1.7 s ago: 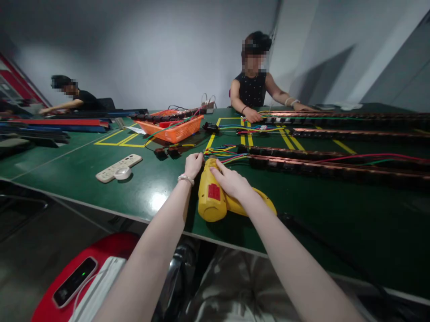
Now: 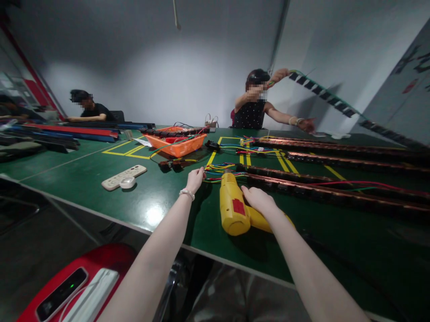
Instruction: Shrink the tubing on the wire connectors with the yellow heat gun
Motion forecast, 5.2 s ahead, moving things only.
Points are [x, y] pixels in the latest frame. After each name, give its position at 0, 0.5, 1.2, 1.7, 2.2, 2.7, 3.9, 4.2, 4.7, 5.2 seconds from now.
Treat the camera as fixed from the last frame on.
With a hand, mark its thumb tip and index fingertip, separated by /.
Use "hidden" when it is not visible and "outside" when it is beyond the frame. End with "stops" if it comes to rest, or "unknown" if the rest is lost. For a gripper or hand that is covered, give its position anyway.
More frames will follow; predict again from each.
yellow heat gun: [236, 206] [237, 206] [237, 205] [243, 206] [212, 209] hidden [214, 208] [213, 208] [226, 208] [245, 206]

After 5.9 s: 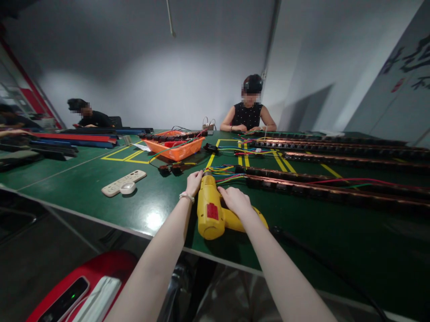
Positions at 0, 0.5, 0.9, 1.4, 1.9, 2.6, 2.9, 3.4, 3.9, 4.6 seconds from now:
yellow heat gun: [212, 209] [222, 209] [243, 207] [230, 214] [211, 209] [224, 208] [240, 207] [220, 207] [210, 207] [241, 205]
left hand: [203, 170]/[205, 179] [203, 172]/[204, 181] [203, 172]/[205, 182] [204, 171]/[206, 182] [204, 172]/[202, 182] [206, 172]/[205, 182] [203, 173]/[203, 170] stops
right hand: [219, 197]/[224, 196] [227, 195]/[233, 195] [247, 194]/[250, 196] [230, 204]/[232, 204] [218, 201]/[220, 197] [233, 201]/[237, 198] [249, 200]/[252, 199] [228, 200]/[233, 198] [220, 199]/[225, 197] [248, 199]/[253, 200]

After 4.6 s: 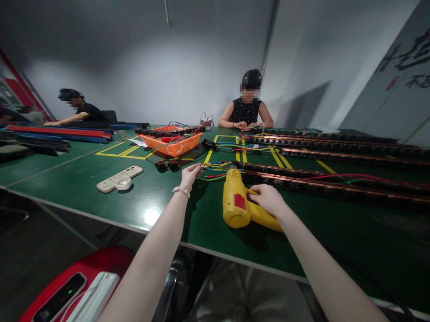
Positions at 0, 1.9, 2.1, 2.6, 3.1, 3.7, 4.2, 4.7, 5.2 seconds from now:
yellow heat gun: [238, 200] [243, 201] [244, 200] [209, 207] [214, 207] [244, 208] [228, 209] [208, 210] [222, 209]
left hand: [202, 165]/[202, 164] [203, 167]/[202, 176] [202, 165]/[202, 176] [201, 164]/[199, 173] [200, 162]/[200, 173] [199, 165]/[200, 176] stops
right hand: [245, 194]/[250, 195] [249, 194]/[252, 194] [247, 197]/[251, 196] [217, 200]/[221, 198] [222, 201]/[226, 199] [248, 201]/[253, 203] [233, 203]/[238, 202] [217, 203]/[221, 201] [229, 203]/[233, 201]

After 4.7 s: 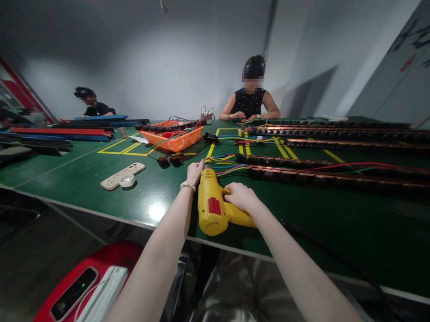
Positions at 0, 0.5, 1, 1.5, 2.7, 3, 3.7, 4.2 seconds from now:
yellow heat gun: [213, 204] [227, 203] [249, 200] [224, 203] [238, 199] [244, 199] [213, 202] [222, 202]
right hand: [221, 197]/[226, 195] [234, 196]/[238, 195] [253, 194]/[258, 194] [231, 196]/[236, 195] [249, 193]/[249, 193] [257, 193]/[253, 193] [222, 193]/[226, 194] [237, 194]/[233, 193]

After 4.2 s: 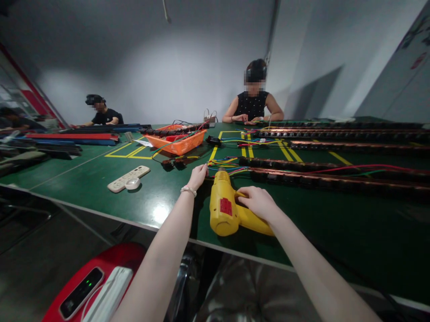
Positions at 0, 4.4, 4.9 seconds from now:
yellow heat gun: [225, 205] hidden [270, 227]
black connector with short wires: [180, 164] [187, 159] [221, 171]
left hand: [207, 164]/[207, 175] [188, 166]/[184, 165] [226, 178]/[223, 171]

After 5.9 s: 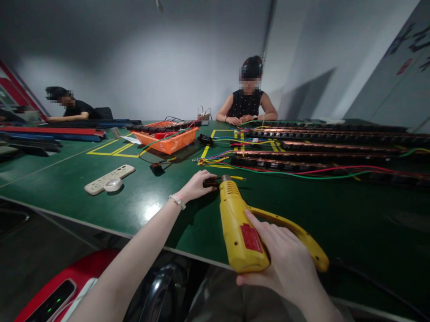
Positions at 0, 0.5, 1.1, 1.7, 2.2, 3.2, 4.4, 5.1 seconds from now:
yellow heat gun: [244, 229] [268, 230] [231, 230] [245, 230] [270, 227] [230, 226] [264, 224] [234, 224]
right hand: [237, 281]/[249, 210] [255, 266]/[276, 215] [213, 273]/[239, 214] [232, 275]/[251, 211] [258, 260]/[277, 212] [212, 258]/[242, 211] [251, 251]/[275, 208] [217, 252]/[247, 209]

